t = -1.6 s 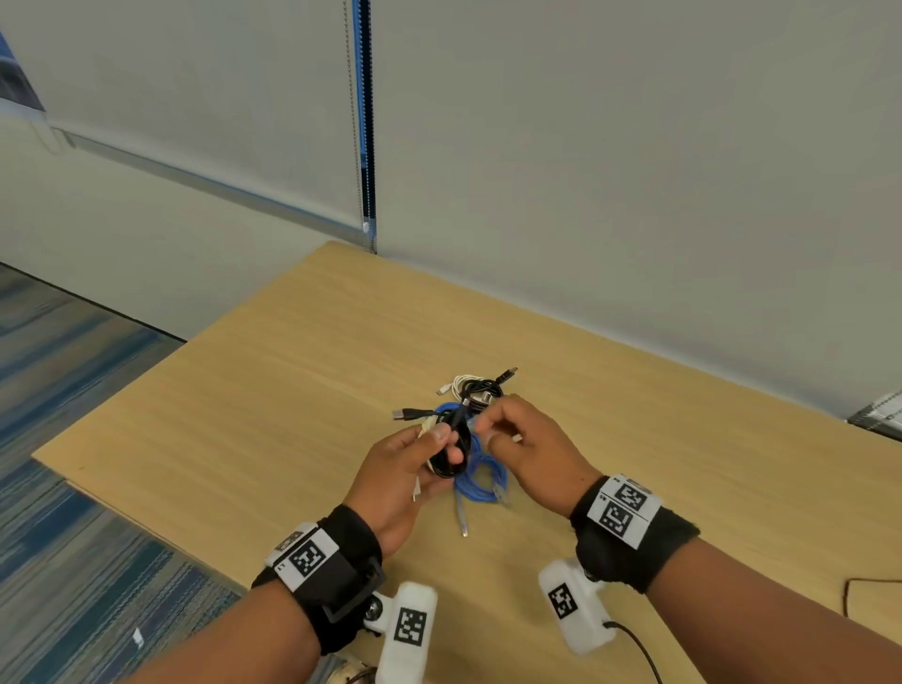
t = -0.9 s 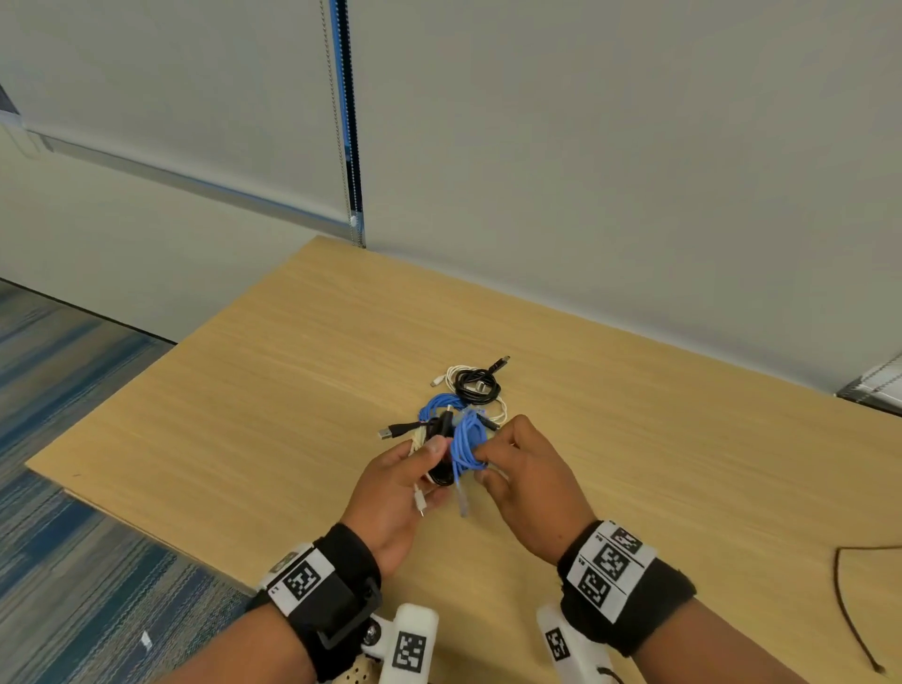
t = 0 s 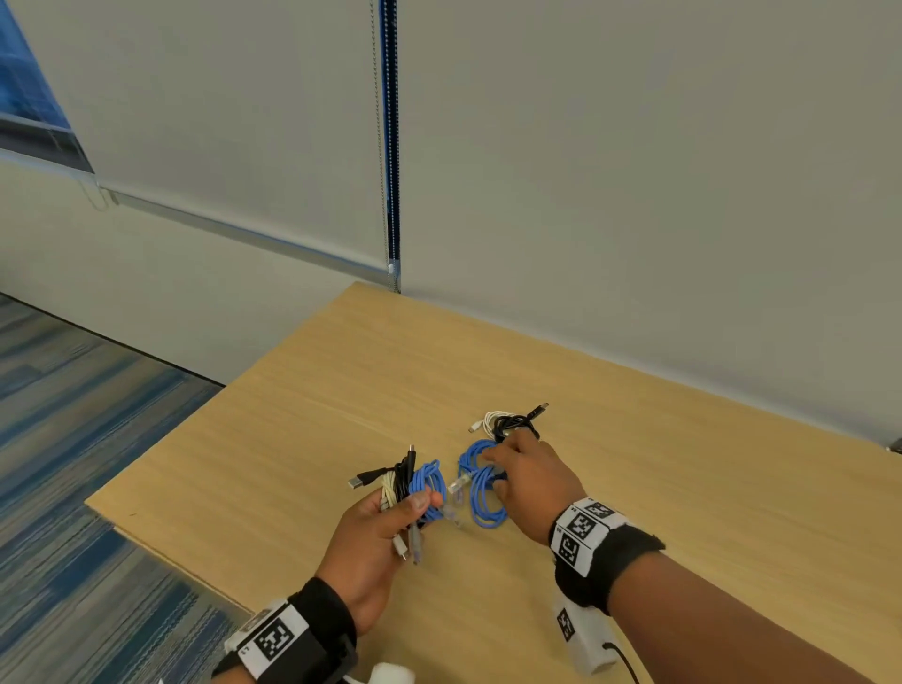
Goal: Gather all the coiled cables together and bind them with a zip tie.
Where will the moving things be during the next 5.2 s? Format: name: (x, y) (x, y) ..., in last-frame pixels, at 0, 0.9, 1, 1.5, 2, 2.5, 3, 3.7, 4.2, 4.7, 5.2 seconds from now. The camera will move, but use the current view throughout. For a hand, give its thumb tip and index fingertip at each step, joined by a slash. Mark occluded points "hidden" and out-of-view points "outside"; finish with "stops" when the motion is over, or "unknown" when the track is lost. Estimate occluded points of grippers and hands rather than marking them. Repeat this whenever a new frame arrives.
bundle of coiled cables: (410, 489) (440, 488) (463, 496) (491, 495) (481, 488) (430, 487) (411, 480) (460, 487) (421, 477) (451, 469) (450, 476)
coiled blue cable: (427, 488) (459, 488) (484, 501) (508, 501) hidden hidden hidden hidden hidden hidden hidden
coiled blue cable: (486, 498) (538, 533) (545, 536) (538, 517) (506, 509) (458, 500) (435, 487) hidden hidden hidden hidden
coiled blue cable: (476, 456) (476, 456) (476, 456) (479, 461) (481, 467) (483, 473) (495, 460) (471, 481) (441, 476) hidden hidden
coiled black cable: (514, 427) (514, 427) (514, 427) (514, 427) (514, 427) (514, 427) (514, 427) (514, 427) (496, 448) (483, 455) (485, 471)
left hand: (424, 496)/(430, 501) (459, 493)/(468, 492) (480, 505)/(491, 502) (501, 509)/(510, 510) (511, 508)/(507, 492) (448, 501)/(442, 511) (427, 488)/(431, 494) (483, 500)/(478, 492) (443, 485)/(427, 480) (467, 474)/(456, 469) (469, 491)/(456, 479)
right hand: (498, 479)/(481, 453) (545, 506)/(522, 493) (552, 513)/(526, 501) (548, 501)/(524, 487) (511, 491)/(500, 474) (495, 469)/(500, 461) (505, 487)/(503, 472) (488, 525)/(484, 507) (501, 465)/(503, 457) (486, 472)/(487, 475) (487, 479)/(486, 495)

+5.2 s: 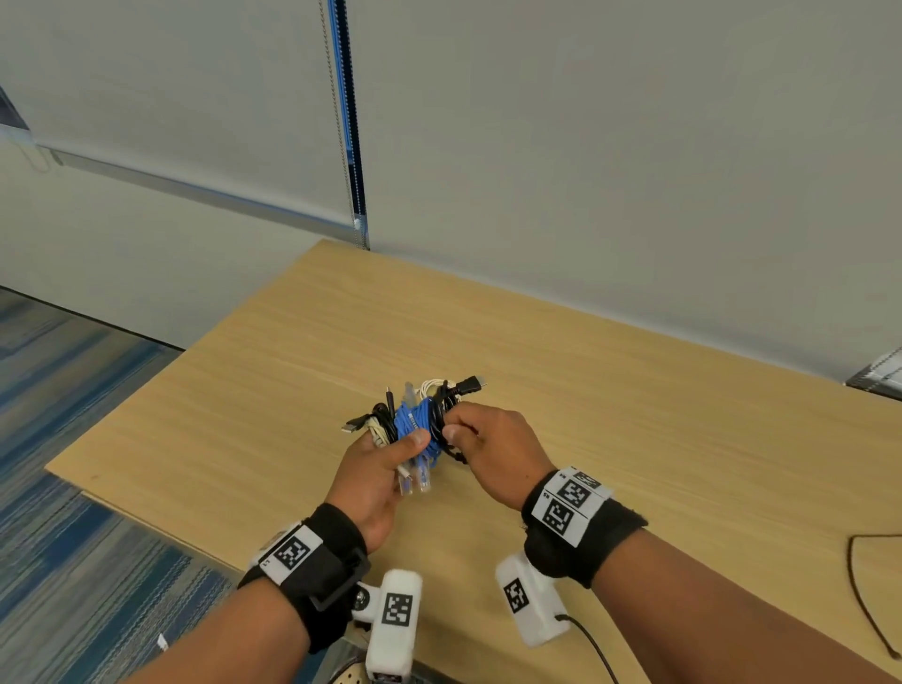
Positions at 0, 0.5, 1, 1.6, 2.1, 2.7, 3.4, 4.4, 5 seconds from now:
bundle of coiled cables: (411, 423) (373, 425) (346, 407) (338, 413) (337, 415) (391, 419) (503, 422) (571, 436) (593, 455)
coiled black cable: (445, 416) (402, 415) (378, 405) (367, 410) (370, 412) (419, 420) (527, 422) (589, 433) (610, 453)
coiled white cable: (431, 386) (431, 386) (431, 386) (434, 385) (436, 391) (463, 413) (560, 429) (642, 464) (677, 493)
black zip tie: (848, 554) (848, 554) (848, 554) (848, 554) (848, 554) (848, 554) (848, 554) (848, 554) (818, 514)
left hand: (429, 435)/(420, 427) (405, 445)/(389, 433) (370, 413)/(346, 414) (358, 423)/(341, 419) (362, 427)/(349, 422) (416, 429)/(391, 423) (530, 446)/(507, 426) (592, 453)/(568, 432) (614, 476)/(587, 455)
right hand: (448, 424)/(448, 439) (417, 445)/(400, 446) (463, 440)/(471, 434) (457, 389)/(464, 394) (456, 411)/(454, 399) (466, 416)/(485, 432) (540, 439)/(542, 446) (768, 500)/(757, 504) (812, 529)/(825, 543)

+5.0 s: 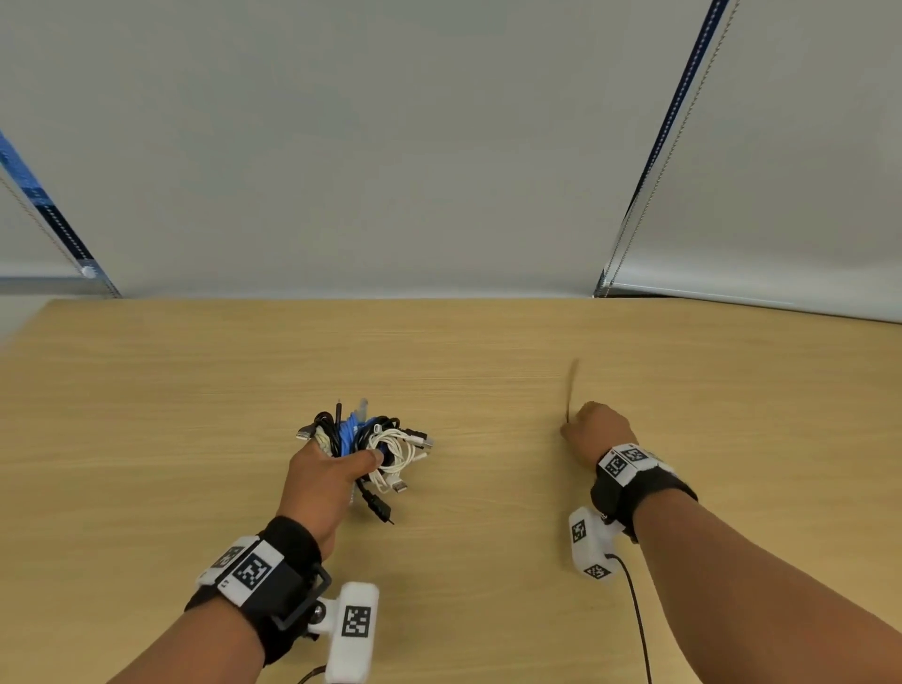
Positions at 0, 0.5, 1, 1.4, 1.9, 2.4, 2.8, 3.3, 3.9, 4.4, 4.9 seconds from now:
bundle of coiled cables: (361, 439) (304, 431) (290, 425) (317, 433) (316, 440) (319, 446) (341, 463) (346, 464) stops
coiled black cable: (372, 432) (315, 419) (302, 409) (329, 415) (326, 428) (327, 435) (350, 466) (364, 466) stops
coiled white cable: (392, 453) (343, 438) (327, 430) (351, 439) (352, 449) (354, 457) (377, 471) (389, 465) stops
black zip tie: (568, 412) (434, 393) (425, 448) (416, 449) (426, 445) (395, 486) (415, 460) (405, 465) (392, 473) stops
left hand: (382, 451)/(360, 440) (326, 435)/(296, 432) (314, 430)/(290, 426) (334, 441)/(314, 431) (333, 452)/(316, 438) (331, 459)/(317, 447) (333, 459)/(335, 465) (323, 460)/(331, 462) (314, 472)/(330, 493) (293, 462)/(287, 493) (296, 470)/(314, 470)
right hand: (567, 426)/(576, 434) (446, 392)/(425, 388) (437, 442)/(423, 461) (423, 440)/(412, 460) (440, 437)/(426, 456) (397, 485)/(395, 494) (421, 458)/(412, 466) (411, 465)/(401, 475) (402, 478)/(390, 487) (399, 483)/(386, 493) (391, 482)/(384, 488)

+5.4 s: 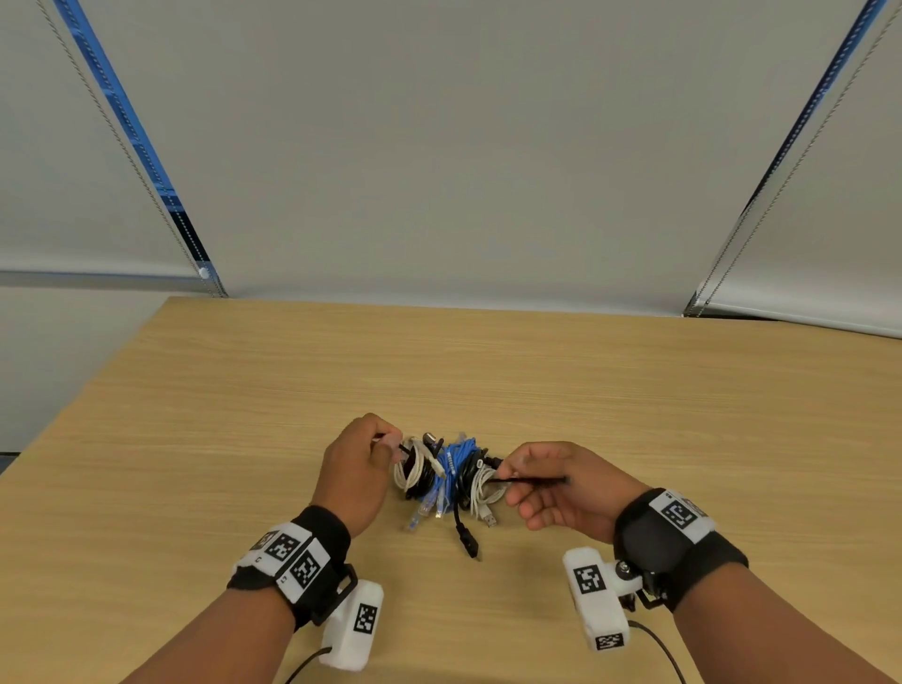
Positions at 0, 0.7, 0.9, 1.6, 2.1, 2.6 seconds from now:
bundle of coiled cables: (451, 475) (453, 488) (451, 490) (454, 498) (454, 494) (457, 430)
coiled black cable: (468, 478) (465, 495) (463, 496) (469, 504) (465, 506) hidden
black zip tie: (505, 479) (459, 421) (449, 428) (446, 444) (448, 441) (447, 393)
left hand: (385, 436)/(401, 443) (429, 448)/(446, 431) (426, 446)/(437, 439) (434, 448)/(442, 429) (443, 448)/(448, 446) (449, 397)/(447, 403)
right hand: (511, 464)/(497, 475) (462, 426)/(454, 414) (455, 431)/(449, 424) (453, 443)/(447, 445) (453, 425)/(458, 453) (443, 357)/(464, 392)

